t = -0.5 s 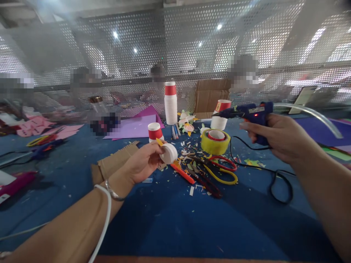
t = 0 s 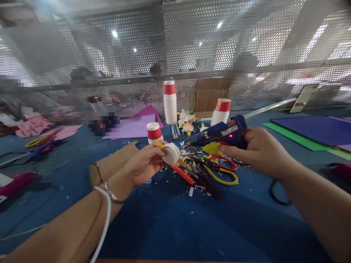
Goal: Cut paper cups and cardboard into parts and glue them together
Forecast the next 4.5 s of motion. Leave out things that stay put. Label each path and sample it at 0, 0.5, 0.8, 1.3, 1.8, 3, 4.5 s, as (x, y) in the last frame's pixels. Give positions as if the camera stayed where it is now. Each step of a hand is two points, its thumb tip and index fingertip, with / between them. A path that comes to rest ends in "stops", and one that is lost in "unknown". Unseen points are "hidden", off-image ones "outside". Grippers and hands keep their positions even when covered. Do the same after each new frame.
white paper cup craft with green and yellow parts: (171, 154) (171, 155) (171, 155) (171, 155) (172, 155) (174, 160) (158, 145)
blue hot glue gun: (243, 122) (231, 131) (223, 136) (223, 136) (224, 136) (221, 138) (219, 134)
left hand: (167, 154)/(168, 147) (167, 154)/(169, 147) (167, 154)/(170, 146) (168, 154)/(170, 147) (168, 156)/(168, 147) (174, 161)/(174, 155) (159, 135)/(162, 137)

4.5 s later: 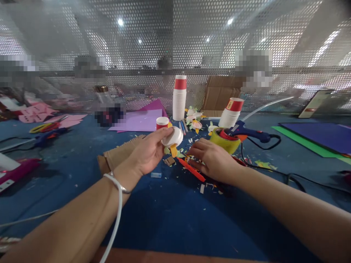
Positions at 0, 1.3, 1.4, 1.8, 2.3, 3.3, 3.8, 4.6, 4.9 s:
white paper cup craft with green and yellow parts: (173, 138) (180, 148) (180, 148) (180, 148) (180, 149) (180, 149) (163, 137) stops
light green paper cutout: hidden (190, 147) (190, 147) (190, 149) (189, 149) (188, 149) (171, 137) (170, 139) (171, 140)
left hand: (175, 128)/(178, 130) (183, 138)/(183, 146) (184, 139)/(184, 146) (185, 139)/(184, 146) (185, 139)/(185, 146) (186, 138)/(185, 145) (170, 129)/(169, 133) (166, 129)/(165, 130) (167, 130)/(168, 131)
right hand: (189, 160)/(188, 158) (198, 155)/(196, 152) (197, 155)/(195, 152) (196, 157)/(194, 150) (197, 157)/(192, 152) (198, 156)/(192, 151) (194, 151)/(190, 150) (180, 158)/(183, 159) (182, 155)/(186, 160)

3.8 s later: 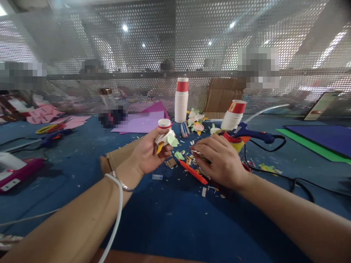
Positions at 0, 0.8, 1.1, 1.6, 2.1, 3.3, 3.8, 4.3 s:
white paper cup craft with green and yellow parts: (165, 139) (163, 140) (164, 141) (169, 145) (172, 153) (173, 156) (182, 159) (185, 163)
light green paper cutout: (173, 139) (172, 141) (173, 142) (173, 151) (174, 161) hidden hidden hidden
left hand: (172, 131)/(171, 134) (168, 131)/(167, 132) (169, 132)/(170, 133) (174, 137)/(176, 143) (179, 145)/(179, 152) unknown
right hand: (196, 153)/(192, 152) (182, 160)/(185, 161) (184, 157)/(188, 162) (199, 147)/(196, 146) (196, 160)/(188, 158) (191, 167)/(183, 160) (194, 150)/(192, 146) (189, 157)/(194, 164)

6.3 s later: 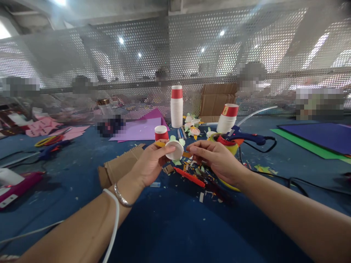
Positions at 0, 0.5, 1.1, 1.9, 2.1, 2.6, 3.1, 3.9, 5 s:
white paper cup craft with green and yellow parts: (174, 150) (175, 151) (177, 151) (186, 161) (187, 161) (178, 150) (174, 143) (179, 148) (189, 125)
left hand: (178, 146)/(176, 145) (179, 146)/(174, 146) (179, 151)/(169, 141) (189, 164)/(180, 142) (189, 164)/(183, 144) (182, 151)/(171, 138) (179, 144)/(173, 139) (184, 147)/(177, 143) (169, 141)/(163, 137)
right hand: (190, 148)/(189, 152) (187, 151)/(190, 155) (189, 146)/(190, 151) (188, 150)/(192, 158) (188, 150)/(192, 158) (196, 138)/(193, 144) (178, 160)/(178, 164) (179, 164)/(182, 168) (183, 119)/(184, 120)

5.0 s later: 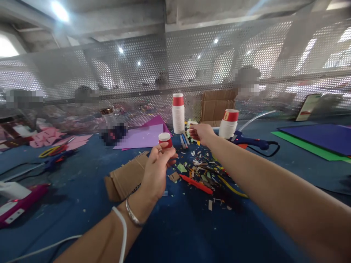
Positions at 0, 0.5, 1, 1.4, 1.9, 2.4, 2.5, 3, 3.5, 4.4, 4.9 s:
corrugated cardboard piece: (127, 177) (127, 177) (130, 178) (131, 178) (185, 230) (165, 215) (155, 196) (174, 208) (175, 201) (168, 169) (166, 169)
red and yellow scissors: (225, 179) (225, 179) (225, 179) (225, 179) (225, 179) (225, 179) (225, 179) (225, 179) (225, 179) (232, 180) (225, 166)
left hand: (176, 149)/(169, 145) (161, 150)/(159, 148) unknown
right hand: (186, 125)/(187, 126) (197, 155)/(204, 161) (213, 164)/(219, 169) (211, 161)/(215, 167) (198, 186)/(214, 191) (206, 170)/(215, 179) (207, 161)/(209, 164) (197, 174)/(199, 181) (193, 182)/(201, 188) (232, 175)/(232, 177) (223, 169)/(223, 164)

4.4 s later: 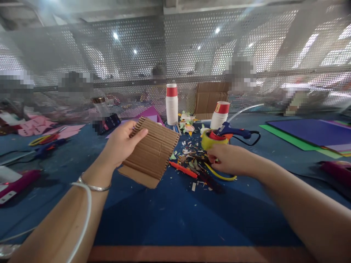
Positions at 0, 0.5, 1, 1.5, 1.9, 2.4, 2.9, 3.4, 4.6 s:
red and yellow scissors: (215, 167) (209, 154) (211, 138) (203, 146) (197, 159) stops
right hand: (215, 162)/(214, 164) (206, 156)/(207, 152) (203, 134)/(200, 134) (193, 149)/(194, 146) (186, 166)/(190, 157) (186, 166)/(190, 158) (186, 167)/(189, 159) (186, 166)/(190, 159) (184, 163)/(198, 165)

